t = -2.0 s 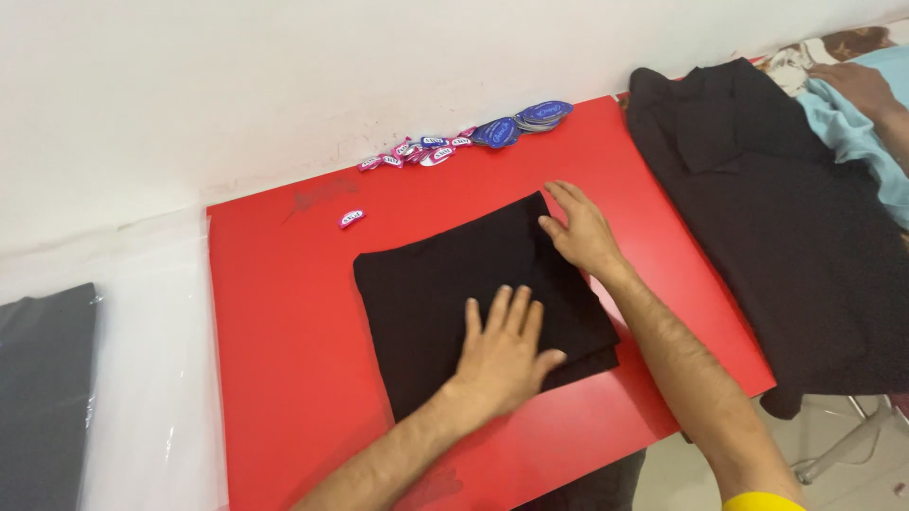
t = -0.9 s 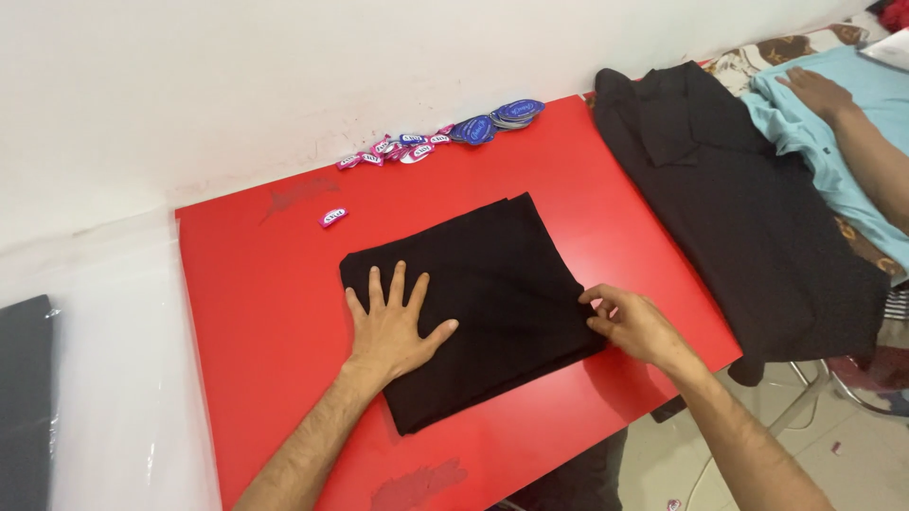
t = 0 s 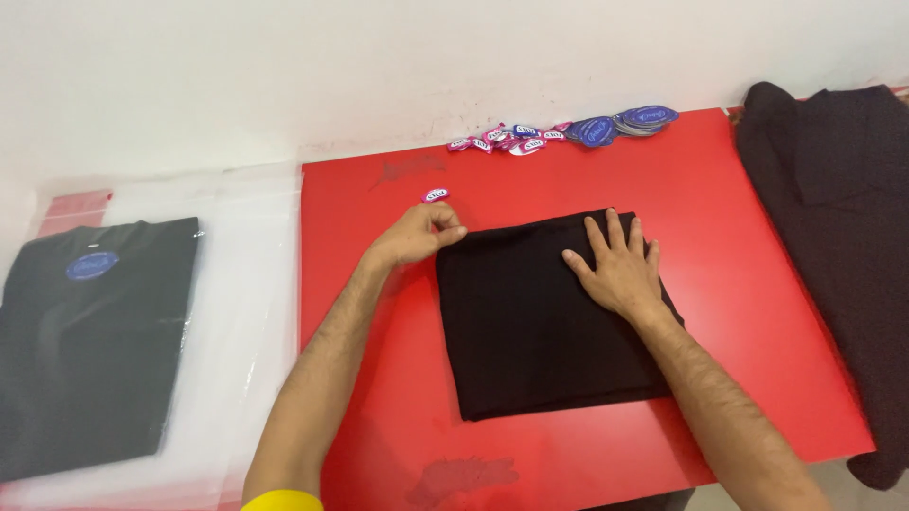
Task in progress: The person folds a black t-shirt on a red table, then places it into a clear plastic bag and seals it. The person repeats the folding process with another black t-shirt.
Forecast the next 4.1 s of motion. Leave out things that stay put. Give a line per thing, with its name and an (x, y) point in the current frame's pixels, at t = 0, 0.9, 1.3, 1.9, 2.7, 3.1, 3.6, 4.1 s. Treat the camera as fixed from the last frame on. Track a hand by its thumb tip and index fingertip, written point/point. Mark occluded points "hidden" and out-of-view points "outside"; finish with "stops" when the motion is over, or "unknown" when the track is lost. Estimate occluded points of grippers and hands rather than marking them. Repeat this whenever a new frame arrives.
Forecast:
folded black t-shirt: (554, 315) (555, 315) (548, 311) (553, 312) (554, 315) (553, 311) (524, 334) (510, 325)
left hand: (463, 233)/(461, 236) (460, 249)/(446, 237) (481, 388)/(467, 342) (455, 404)/(467, 365) (544, 377)/(520, 316) (535, 387)/(516, 316) (530, 281)/(496, 240) (485, 246)/(468, 217)
right hand: (567, 251)/(589, 224) (567, 254)/(588, 224) (584, 274)/(602, 243) (583, 352)/(593, 301) (531, 304)/(535, 263) (564, 262)/(556, 229) (554, 399)/(572, 339) (485, 242)/(501, 218)

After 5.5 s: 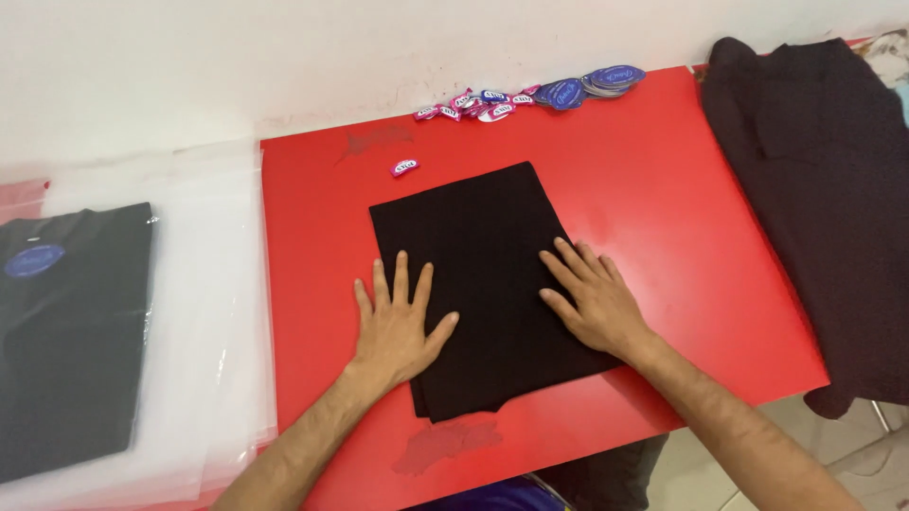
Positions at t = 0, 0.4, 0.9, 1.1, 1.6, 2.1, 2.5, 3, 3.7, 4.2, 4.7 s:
folded black t-shirt: (486, 290) (488, 291) (490, 293) (485, 295) (525, 281) (497, 319) (498, 321) (499, 322) (500, 318) (500, 317) (499, 311)
left hand: (454, 316)/(426, 269) (436, 396)/(411, 343) (450, 453)/(476, 415) (410, 404)/(444, 388) (358, 271)/(362, 260) (378, 226)/(371, 209) (387, 232)/(382, 224) (385, 220)/(385, 222) (383, 223)/(386, 213) (390, 203)/(395, 203) (397, 217)/(406, 202)
right hand: (543, 291)/(542, 256) (602, 331)/(617, 317) (601, 338)/(588, 337) (610, 371)/(586, 325) (681, 231)/(682, 217) (546, 191)/(553, 192) (551, 203)/(555, 205) (546, 200)/(549, 190) (538, 197)/(542, 187) (531, 187)/(534, 184) (524, 185)/(524, 178)

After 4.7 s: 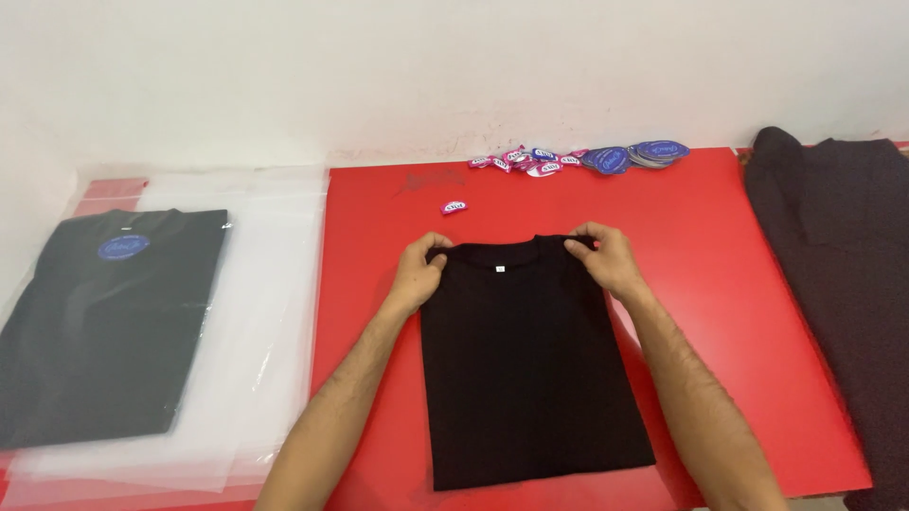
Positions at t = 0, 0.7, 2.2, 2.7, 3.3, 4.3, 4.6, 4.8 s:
left hand: (443, 257)/(453, 245) (444, 258)/(445, 235) (431, 261)/(427, 255) (487, 298)/(464, 265) (495, 319)/(457, 274) (571, 463)/(570, 389) stops
right hand: (566, 243)/(566, 236) (538, 249)/(547, 246) (513, 268)/(533, 247) (493, 305)/(513, 263) (518, 292)/(541, 254) (552, 317)/(571, 283) (539, 281)/(566, 245) (512, 281)/(530, 236)

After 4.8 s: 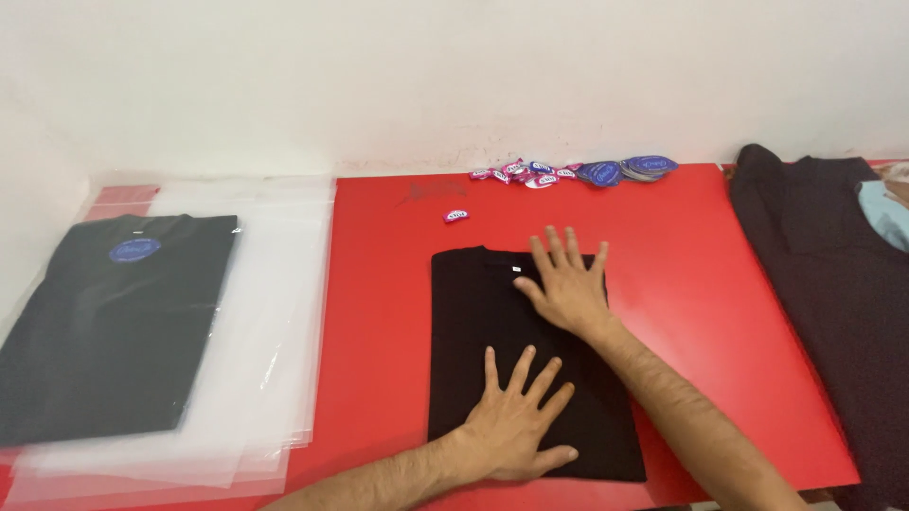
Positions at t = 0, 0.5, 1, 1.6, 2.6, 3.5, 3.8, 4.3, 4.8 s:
folded black t-shirt: (528, 362) (503, 355) (499, 361) (512, 336) (512, 331) stops
left hand: (575, 455)/(571, 384) (559, 455)/(563, 392) (512, 374)/(507, 324) (504, 282)/(495, 251) (423, 413)/(425, 385) (439, 426)/(435, 406) (441, 429)/(435, 405) (442, 433)/(434, 404) (491, 401)/(472, 352)
right hand: (518, 280)/(534, 238) (489, 279)/(483, 255) (582, 345)/(600, 346) (507, 282)/(519, 255) (511, 287)/(528, 257) (505, 287)/(516, 258) (428, 277)/(429, 251) (406, 260)/(407, 233) (454, 273)/(467, 241)

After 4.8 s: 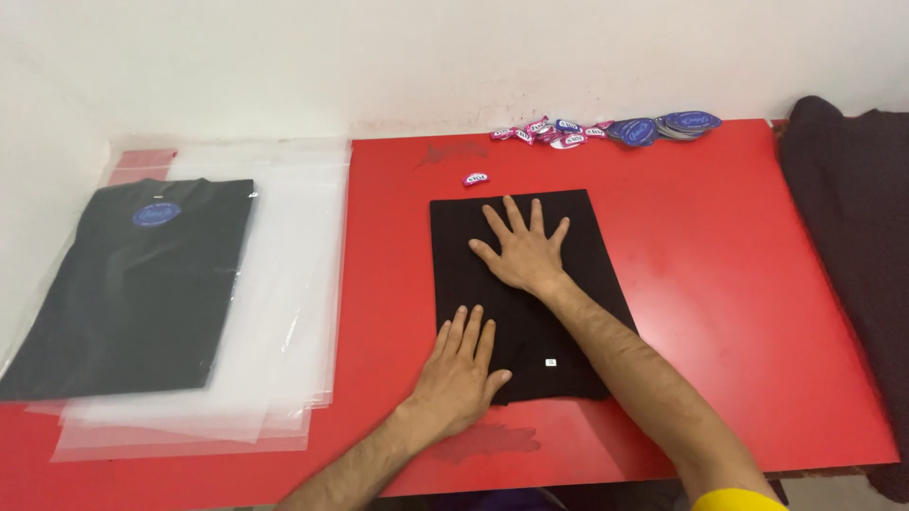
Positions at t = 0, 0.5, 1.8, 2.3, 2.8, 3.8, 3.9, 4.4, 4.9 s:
folded black t-shirt: (531, 298) (536, 303) (555, 306) (567, 299) (590, 310) (681, 332) (690, 331) (689, 349) (677, 352)
clear plastic bag: hidden hidden (287, 280) (287, 283) (268, 269) (466, 307) (459, 299) (458, 219) (454, 229)
left hand: (507, 371)/(490, 321) (526, 303)/(511, 270) (379, 262)/(356, 221) (288, 231)/(296, 244) (263, 183)/(276, 195) (490, 326)/(471, 269) (485, 318)/(489, 271) (451, 221)/(477, 211) (549, 379)/(580, 345)
right hand: (473, 240)/(487, 207) (566, 223)/(574, 199) (583, 365)/(570, 325) (504, 283)/(509, 249) (530, 300)/(531, 262) (608, 311)/(604, 270) (613, 312)/(610, 277) (622, 357)/(604, 320) (675, 280)/(705, 268)

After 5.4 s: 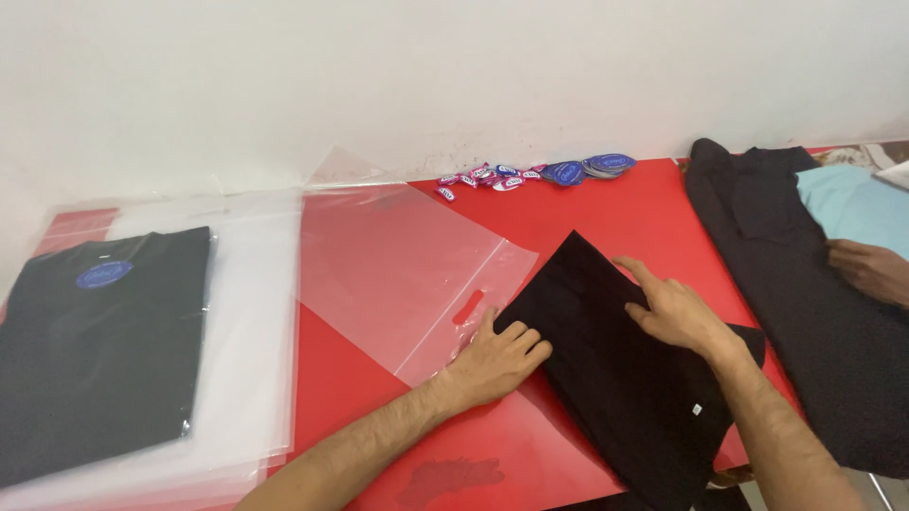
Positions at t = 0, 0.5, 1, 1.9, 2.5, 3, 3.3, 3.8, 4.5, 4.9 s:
folded black t-shirt: (625, 362) (626, 382) (641, 371) (557, 382) (553, 398) (534, 374) (514, 358) (494, 348) (459, 346) (445, 317)
clear plastic bag: (405, 267) (405, 267) (404, 271) (407, 280) (412, 280) (421, 284) (417, 293) (409, 299) (387, 320) (408, 331)
left hand: (531, 354)/(541, 348) (571, 310)/(570, 303) (475, 317)/(468, 314) (465, 327)/(463, 314) (495, 293)/(476, 302) (510, 302)/(493, 304) (548, 337)/(531, 304) (547, 348)/(536, 327) (494, 355)/(494, 328) (540, 398)/(543, 384)
right hand: (626, 309)/(615, 261) (587, 356)/(606, 358) (640, 322)/(621, 307) (547, 338)/(529, 329) (532, 351)/(507, 333) (516, 324)/(504, 321) (494, 313)/(482, 309) (497, 317)/(485, 311) (423, 298)/(410, 289) (429, 265)/(422, 273)

